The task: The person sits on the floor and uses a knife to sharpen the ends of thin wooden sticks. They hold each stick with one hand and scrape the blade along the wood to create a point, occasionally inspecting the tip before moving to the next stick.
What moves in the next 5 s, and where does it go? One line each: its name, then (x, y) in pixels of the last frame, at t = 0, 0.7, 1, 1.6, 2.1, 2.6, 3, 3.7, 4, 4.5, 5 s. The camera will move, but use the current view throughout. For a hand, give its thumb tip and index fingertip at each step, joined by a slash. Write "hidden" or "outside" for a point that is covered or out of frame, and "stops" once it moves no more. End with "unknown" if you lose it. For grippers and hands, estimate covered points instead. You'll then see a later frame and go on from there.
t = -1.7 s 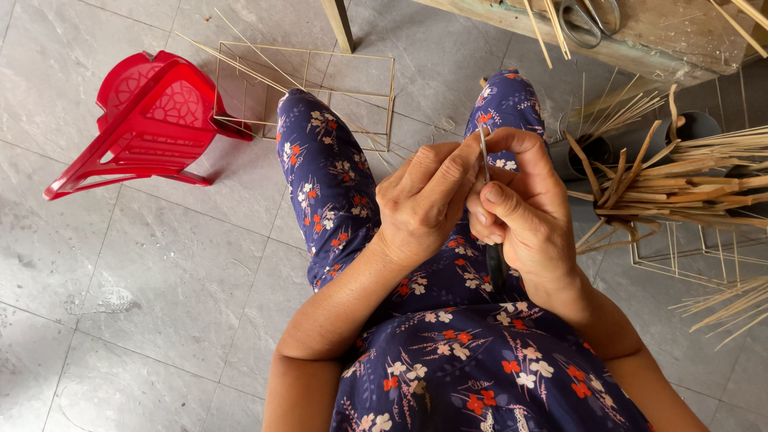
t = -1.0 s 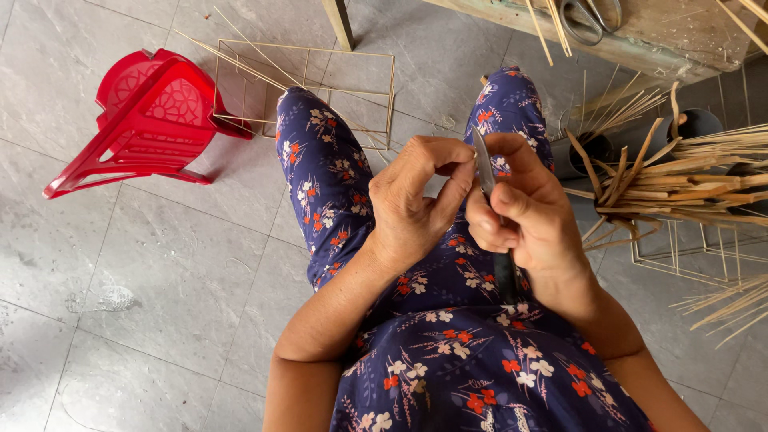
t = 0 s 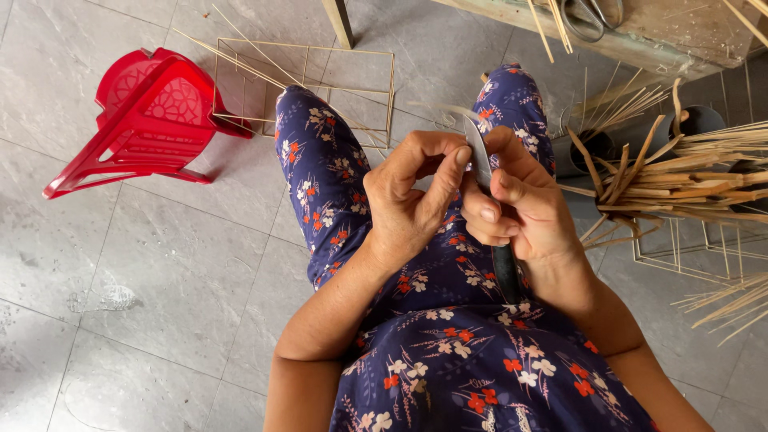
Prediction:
black-handled knife: (494, 210) (504, 206) (488, 221) (487, 216) (495, 209) (490, 208) (484, 206) (479, 215) (475, 229) (460, 172) (441, 202)
thin bamboo strip: (466, 130) (472, 149) (461, 134) (451, 131) (466, 128) (466, 131) (457, 134) (449, 129) (454, 117) (378, 193) (432, 148)
left hand: (462, 151)/(457, 147) (453, 152)/(456, 148) (447, 149)/(443, 146) (443, 137)/(435, 133) (459, 146)/(455, 135) (454, 144)/(458, 131) (451, 143)/(440, 131) (449, 152)/(444, 105) (451, 127)/(446, 123) (106, 320)/(215, 280) (394, 199)/(407, 188)
right hand: (510, 173)/(486, 147) (526, 168)/(482, 135) (484, 194)/(473, 131) (483, 181)/(458, 133) (502, 178)/(474, 129) (498, 174)/(474, 131) (483, 173)/(460, 136) (461, 164)/(442, 132) (440, 171)/(427, 140) (438, 166)/(437, 131) (423, 200)/(424, 159)

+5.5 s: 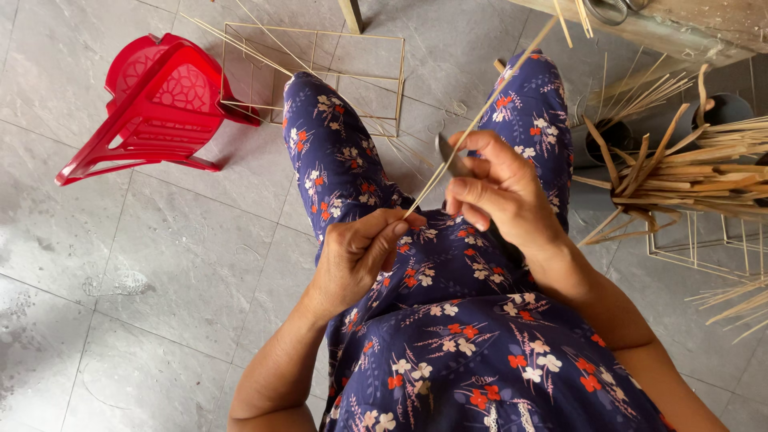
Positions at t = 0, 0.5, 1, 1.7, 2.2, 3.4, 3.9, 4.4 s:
black-handled knife: (468, 180) (493, 176) (473, 177) (521, 167) (506, 170) (555, 193) (557, 165) (530, 148)
thin bamboo strip: (450, 158) (464, 164) (465, 145) (475, 162) (483, 147) (442, 191) (417, 156) (462, 142)
left hand: (404, 223)/(418, 221) (389, 248)/(405, 249) (433, 199)/(440, 170) (415, 227)/(422, 201) (417, 146)/(451, 105) (410, 214)/(415, 203) (396, 181)/(407, 176) (434, 151)/(443, 150)
right hand: (455, 182)/(447, 149) (477, 161)/(475, 135) (456, 178)/(461, 149) (504, 151)/(511, 128) (486, 163)/(493, 138) (543, 120)/(544, 107) (550, 114)/(536, 106) (510, 112)/(500, 116)

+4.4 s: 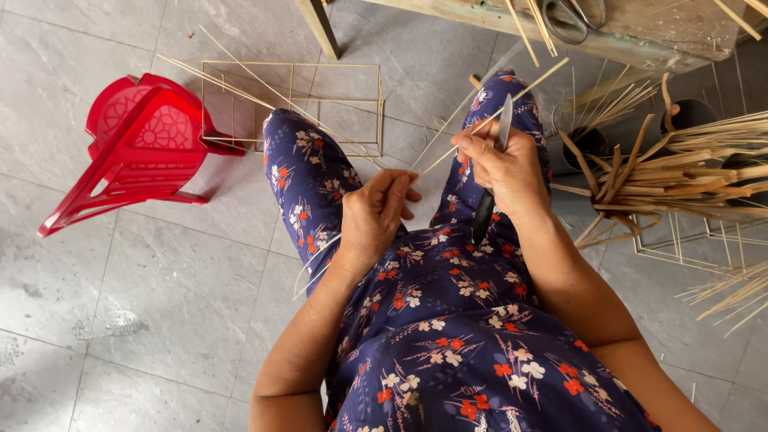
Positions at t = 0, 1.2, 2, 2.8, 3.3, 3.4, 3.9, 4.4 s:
black-handled knife: (494, 168) (586, 168) (611, 182) (580, 153) (547, 216) (562, 216) (507, 265) (504, 260)
thin bamboo strip: (430, 168) (488, 173) (533, 198) (500, 161) (449, 175) (448, 187) (505, 229) (500, 235)
thin bamboo strip: (446, 125) outside outside hidden hidden hidden hidden hidden
left hand: (403, 179)/(413, 176) outside outside (488, 176)/(497, 166) (449, 184)/(463, 171) (448, 195)/(463, 177) (476, 248)/(486, 242) (472, 258)/(483, 245)
right hand: (472, 136)/(464, 140) (609, 120)/(603, 123) (644, 136)/(634, 136) (598, 101)/(590, 104) (585, 173)/(522, 162) (589, 186)/(525, 167) (495, 262)/(491, 224) (498, 256)/(498, 238)

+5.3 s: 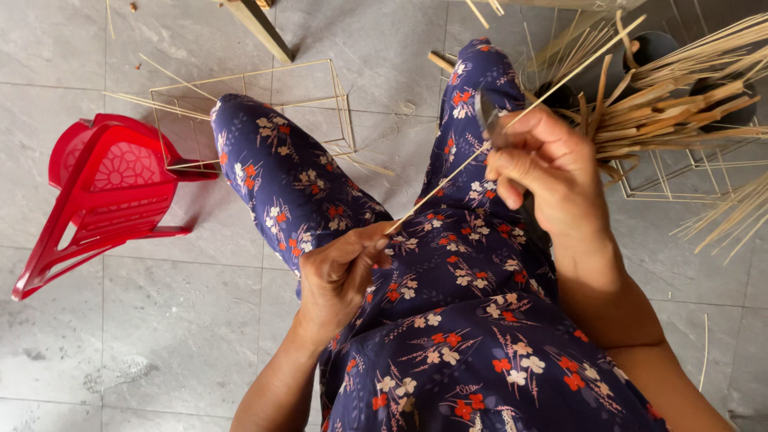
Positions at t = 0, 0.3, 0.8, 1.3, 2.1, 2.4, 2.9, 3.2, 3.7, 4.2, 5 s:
black-handled knife: (510, 168) (526, 149) (544, 130) (556, 127) (468, 169) (449, 195) (505, 154) (505, 160) (451, 205) (453, 191) (441, 193)
thin bamboo strip: (438, 188) (429, 191) (414, 199) (407, 203) (306, 155) (252, 131) (435, 126) (498, 129) (444, 130) (448, 138) (439, 134)
left hand: (380, 242)/(393, 230) (365, 246)/(376, 235) (355, 253)/(361, 239) (345, 254)/(354, 236) unknown
right hand: (500, 154)/(502, 137) (519, 130)/(520, 115) (540, 110)/(543, 98) (551, 100)/(555, 84) (450, 144)/(427, 132) (437, 184)/(405, 136) (503, 139)/(475, 115) (503, 144)/(474, 124) (429, 194)/(414, 166) (442, 181)/(430, 159) (430, 189)/(420, 172)

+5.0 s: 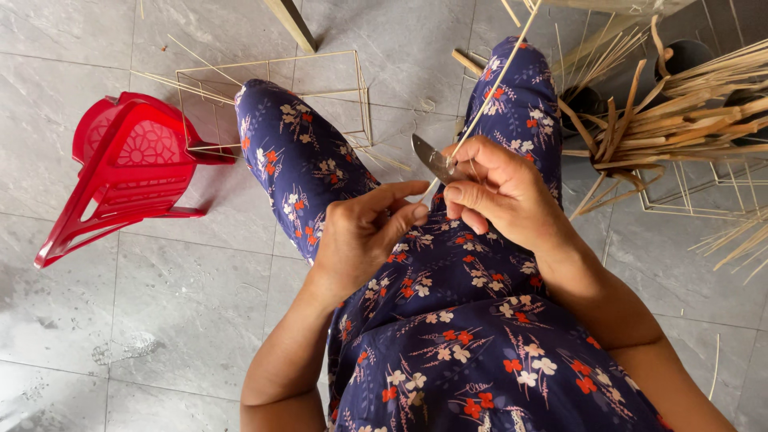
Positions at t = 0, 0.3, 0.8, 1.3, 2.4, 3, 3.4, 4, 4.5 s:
black-handled knife: (464, 190) (466, 186) (497, 165) (502, 163) (569, 100) (457, 160) (465, 161) (450, 154) (447, 164)
thin bamboo strip: (468, 130) (473, 130) (465, 158) (468, 155) (389, 185) (64, 172) (201, 121) (258, 99) (269, 106)
left hand: (419, 209)/(421, 187) (416, 208)/(422, 199) (395, 238)/(397, 216) (404, 220)/(412, 213) (334, 250)/(342, 241) outside unknown
right hand: (453, 185)/(445, 167) (458, 179)/(450, 163) (483, 156)/(479, 142) (490, 151)/(489, 136) (568, 71)/(568, 63) (430, 137)/(425, 135) (444, 129)/(438, 123) (428, 130)/(422, 125) (419, 135)/(412, 131)

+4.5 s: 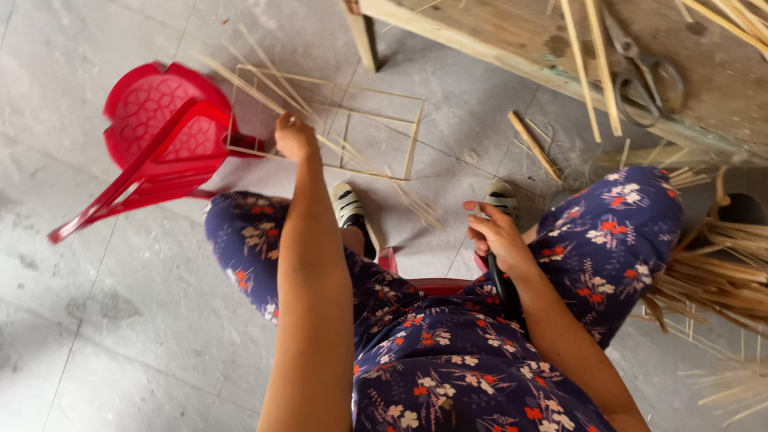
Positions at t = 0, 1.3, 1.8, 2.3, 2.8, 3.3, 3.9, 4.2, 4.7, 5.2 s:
black-handled knife: (492, 258) (479, 258) (478, 255) (509, 251) (499, 250) (469, 257) (575, 312) (601, 405) (573, 392) (626, 375)
thin bamboo strip: hidden outside outside (461, 39) (423, 114) (329, 107) (542, 210) (748, 357) (717, 345) (677, 342)
left hand: (296, 116)/(290, 112) outside outside (484, 130)/(485, 125) (430, 126)/(436, 128) (338, 112)/(343, 109) (502, 263)/(517, 246) (577, 381)/(590, 359) (523, 387)/(539, 373) (452, 384)/(467, 374)
right hand: (471, 220)/(465, 209) (461, 238)/(463, 217) (460, 236)/(461, 215) (504, 217)/(491, 207) (480, 224)/(478, 224) (448, 221)/(443, 220) (572, 296)/(570, 244) (593, 404)/(600, 324) (564, 384)/(566, 334) (623, 368)/(635, 320)

